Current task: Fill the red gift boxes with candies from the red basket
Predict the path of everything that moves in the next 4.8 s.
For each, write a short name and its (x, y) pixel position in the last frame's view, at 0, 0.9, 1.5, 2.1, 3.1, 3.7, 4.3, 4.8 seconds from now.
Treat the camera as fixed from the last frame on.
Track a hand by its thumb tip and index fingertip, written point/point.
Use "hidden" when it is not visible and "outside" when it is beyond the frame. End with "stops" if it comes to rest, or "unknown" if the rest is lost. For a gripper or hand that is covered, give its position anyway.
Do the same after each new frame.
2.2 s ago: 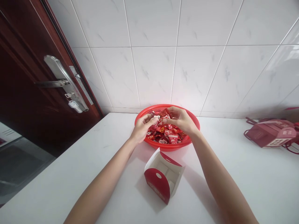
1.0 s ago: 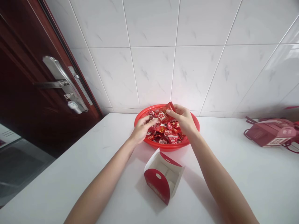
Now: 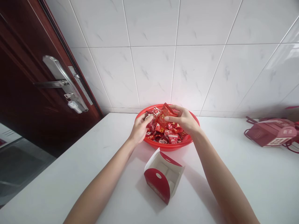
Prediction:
red gift box with rounded flaps: (163, 177) (163, 177) (165, 189) (165, 189) (173, 190) (174, 196) (174, 200) (172, 192)
red candy packet with gold print: (166, 114) (174, 149) (162, 169) (163, 181) (174, 184) (165, 192) (168, 199) (167, 194)
red and white patterned candy: (156, 113) (150, 177) outside outside outside outside outside outside
dark red candy with white label: (149, 116) (134, 153) hidden hidden hidden hidden hidden hidden
left hand: (156, 115)/(156, 115) (147, 166)/(153, 165) (146, 211)/(146, 223) (136, 214)/outside (140, 208)/outside unknown
right hand: (163, 117)/(163, 109) (183, 149)/(180, 142) (169, 164)/(168, 163) (166, 177)/(163, 176) (176, 168)/(171, 178) (169, 173)/(171, 185) (162, 175)/(160, 182) (169, 172)/(164, 178)

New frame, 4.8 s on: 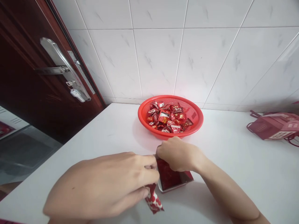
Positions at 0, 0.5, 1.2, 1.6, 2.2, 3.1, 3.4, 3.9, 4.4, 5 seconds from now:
red gift box with rounded flaps: (173, 175) (164, 165) (165, 164) (165, 164) (169, 164) (164, 164) (164, 164) (164, 164) (164, 164) (162, 171)
red candy packet with gold print: (170, 176) (161, 160) stops
red and white patterned candy: (154, 201) (153, 161) (160, 145) (173, 151) (172, 153) (168, 164) stops
dark red candy with white label: hidden (140, 151) (147, 148) (156, 152) (157, 146) (158, 139) (157, 133) (166, 123) (163, 142) (169, 151)
left hand: (146, 187)/(147, 203) (148, 152)/(138, 162) (157, 146)/(146, 155) (168, 153)/(157, 162) (158, 161)/(152, 171) (165, 140)/(155, 149) (167, 139)/(162, 137) (170, 137)/(161, 131) (158, 152)/(147, 153) (148, 155)/(145, 155)
right hand: (171, 158)/(166, 164) (179, 153)/(171, 160) (168, 147)/(170, 151) (177, 154)/(176, 153) (178, 146)/(173, 157) (165, 158)/(167, 145) (161, 136)/(165, 129) (169, 122)/(175, 122) (169, 137)/(168, 140) (173, 146)/(171, 152)

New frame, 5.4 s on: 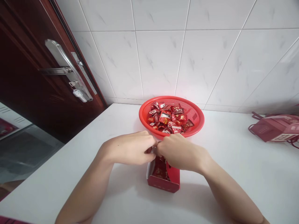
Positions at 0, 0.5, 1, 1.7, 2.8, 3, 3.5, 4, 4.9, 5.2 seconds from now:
left hand: (148, 157)/(143, 155) (149, 158)/(145, 158) (151, 154)/(149, 160) (154, 156)/(147, 159) unknown
right hand: (170, 150)/(169, 160) (173, 160)/(173, 169) (169, 162)/(173, 170) (182, 162)/(176, 167) (181, 161)/(184, 165) (182, 161)/(183, 163) (179, 168)/(179, 153) (175, 170)/(174, 162) (177, 169)/(175, 159) (176, 175)/(174, 158)

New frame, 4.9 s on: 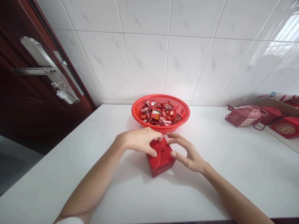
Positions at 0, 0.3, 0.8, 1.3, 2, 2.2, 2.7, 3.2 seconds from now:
red gift box with rounded flaps: (161, 157) (162, 159) (164, 154) (167, 152) (179, 145) (200, 134) (227, 120) (226, 117)
left hand: (157, 156)/(155, 148) (162, 159)/(156, 151) (165, 151)/(155, 149) (166, 149)/(156, 148) (173, 149)/(164, 147) (172, 149)/(166, 143) (168, 148)/(166, 141) (167, 149)/(164, 144)
right hand: (170, 153)/(167, 146) (169, 157)/(167, 145) (167, 163)/(165, 147) (173, 161)/(167, 145) (181, 151)/(171, 141) (202, 138)/(194, 130) (227, 118)/(223, 115) (228, 115)/(226, 111)

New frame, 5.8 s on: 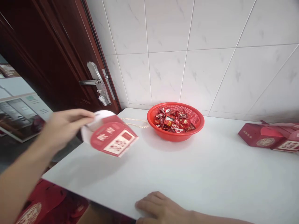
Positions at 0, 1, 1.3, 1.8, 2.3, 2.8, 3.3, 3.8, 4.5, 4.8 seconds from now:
red and cream gift box with Chinese lettering: (110, 135) (167, 152) (168, 154) (169, 153) stops
left hand: (107, 118)/(105, 119) (169, 136)/(170, 138) (168, 141)/(170, 139) (165, 142)/(167, 139) (167, 133)/(167, 137) (165, 124)/(158, 133) (163, 125)/(161, 134) (164, 125)/(162, 134) (176, 123)/(175, 121) (177, 116)/(172, 119)
right hand: outside/(136, 223) (175, 145)/(169, 148) (168, 143)/(175, 153) (183, 145)/(185, 148) (185, 121)/(186, 128) (177, 127)/(181, 128) (169, 131)/(179, 133) (175, 132)/(175, 132) (174, 117)/(169, 116) (172, 117)/(172, 119)

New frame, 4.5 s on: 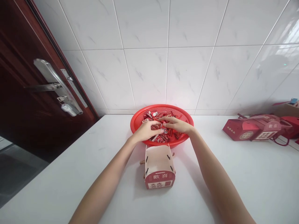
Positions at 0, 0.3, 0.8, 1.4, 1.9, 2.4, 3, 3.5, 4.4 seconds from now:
small red and white candy: (163, 125) (160, 123) (156, 119) (149, 120) (149, 121) (150, 119) (147, 117) (144, 116) (145, 116)
red candy with white spots: hidden hidden hidden hidden (167, 119) (166, 118) (157, 118) stops
left hand: (165, 131)/(162, 127) (165, 124)/(160, 126) (159, 120)/(159, 119) (151, 114)/(149, 117) (153, 117)/(150, 118) (155, 117)/(154, 120) (154, 115)/(153, 118) (152, 114)/(150, 115) (153, 115)/(150, 117)
right hand: (162, 124)/(156, 122) (159, 125)/(160, 126) (157, 120)/(161, 125) (165, 125)/(160, 122) (169, 125)/(165, 127) (169, 116)/(167, 115) (163, 119)/(161, 118) (164, 119)/(160, 119) (165, 129)/(166, 130)

